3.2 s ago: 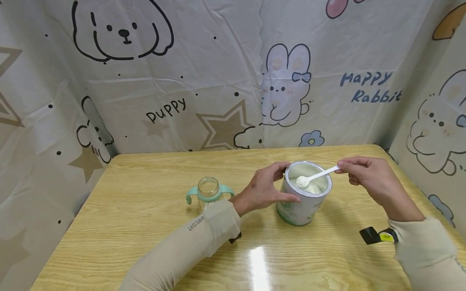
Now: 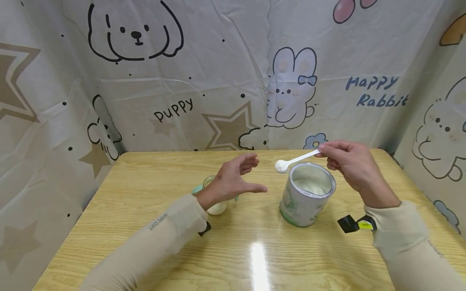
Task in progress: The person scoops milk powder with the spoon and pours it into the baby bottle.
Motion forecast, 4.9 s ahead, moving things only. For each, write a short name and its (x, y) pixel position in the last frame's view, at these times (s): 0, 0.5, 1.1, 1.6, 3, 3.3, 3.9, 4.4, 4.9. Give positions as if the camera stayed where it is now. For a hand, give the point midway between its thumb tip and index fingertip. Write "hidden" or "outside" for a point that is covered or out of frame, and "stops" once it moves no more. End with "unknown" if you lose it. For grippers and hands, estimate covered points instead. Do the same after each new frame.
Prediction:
white plastic measuring spoon: (297, 159) (290, 159) (279, 159) (270, 159) (245, 163) (239, 165) (230, 169) (227, 174) (225, 177)
left hand: (261, 171) (254, 170) (243, 169) (234, 169) (219, 181) stops
right hand: (314, 148) (307, 148) (296, 147) (288, 147) (263, 151) (257, 153) (247, 156) (241, 161) (239, 168)

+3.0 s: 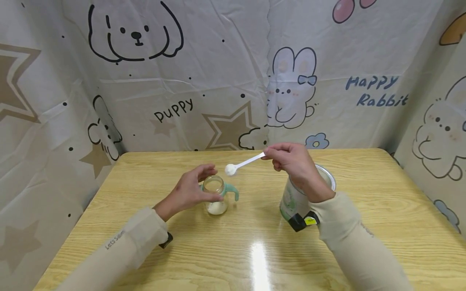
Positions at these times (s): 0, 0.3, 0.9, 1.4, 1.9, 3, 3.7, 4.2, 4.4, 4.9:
white plastic measuring spoon: (245, 163) (239, 165) (230, 169) (227, 174) (225, 177) (226, 178) (229, 172) (239, 168) (244, 167) (254, 166)
left hand: (220, 181) (219, 183) (219, 184) (219, 183) (219, 184) (219, 184) (220, 182) (223, 177) (225, 176) (231, 175)
right hand: (263, 151) (257, 153) (247, 155) (241, 161) (239, 168) (241, 169) (248, 163) (257, 158) (262, 158) (273, 156)

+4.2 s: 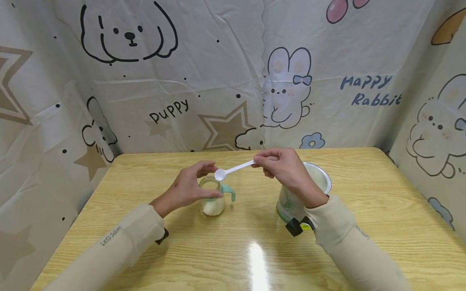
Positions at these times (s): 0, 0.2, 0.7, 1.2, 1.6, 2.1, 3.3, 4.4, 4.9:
white plastic measuring spoon: (234, 169) (240, 168) (249, 167) (261, 166) (270, 165) (280, 164) (302, 165) (310, 170) (311, 170)
left hand: (219, 178) (221, 177) (227, 175) (235, 174) (241, 174) (249, 174) (264, 176) (277, 177) (285, 178)
right hand: (253, 159) (258, 158) (268, 156) (280, 156) (290, 155) (301, 155) (324, 156) (331, 161) (332, 162)

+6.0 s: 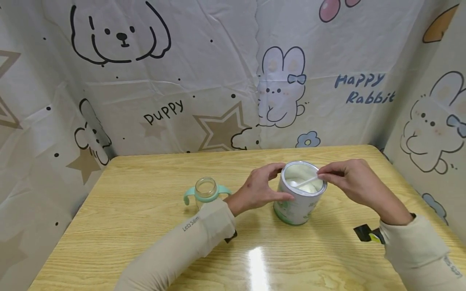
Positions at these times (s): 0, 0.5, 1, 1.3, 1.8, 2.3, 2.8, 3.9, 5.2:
white plastic measuring spoon: (305, 182) (311, 185) (310, 175) (310, 172) (310, 174) (311, 172) (311, 168) (304, 164) (286, 162)
right hand: (316, 175) (314, 177) (326, 164) (328, 163) (328, 163) (329, 161) (327, 159) (322, 153) (305, 152)

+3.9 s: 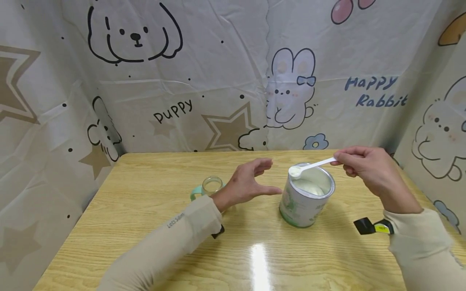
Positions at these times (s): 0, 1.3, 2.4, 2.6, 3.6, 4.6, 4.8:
white plastic measuring spoon: (312, 166) (294, 163) (279, 162) (276, 162) (261, 162) (246, 164) (242, 164)
left hand: (275, 174) (261, 173) (244, 171) (242, 171) (229, 173) (223, 181) (222, 183)
right hand: (331, 155) (313, 154) (297, 152) (294, 151) (279, 152) (264, 153) (261, 153)

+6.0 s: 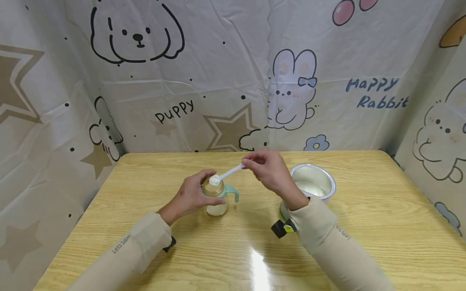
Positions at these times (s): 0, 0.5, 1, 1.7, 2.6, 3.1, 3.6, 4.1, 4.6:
white plastic measuring spoon: (227, 174) (227, 178) (224, 177) (228, 178) (242, 171) (256, 167) (270, 166) (283, 167) (299, 167)
left hand: (221, 185) (221, 185) (221, 185) (221, 185) (225, 177) (231, 176) (238, 176) (246, 176) (257, 176)
right hand: (243, 162) (239, 168) (240, 172) (243, 169) (262, 160) (276, 157) (291, 157) (303, 157) (321, 158)

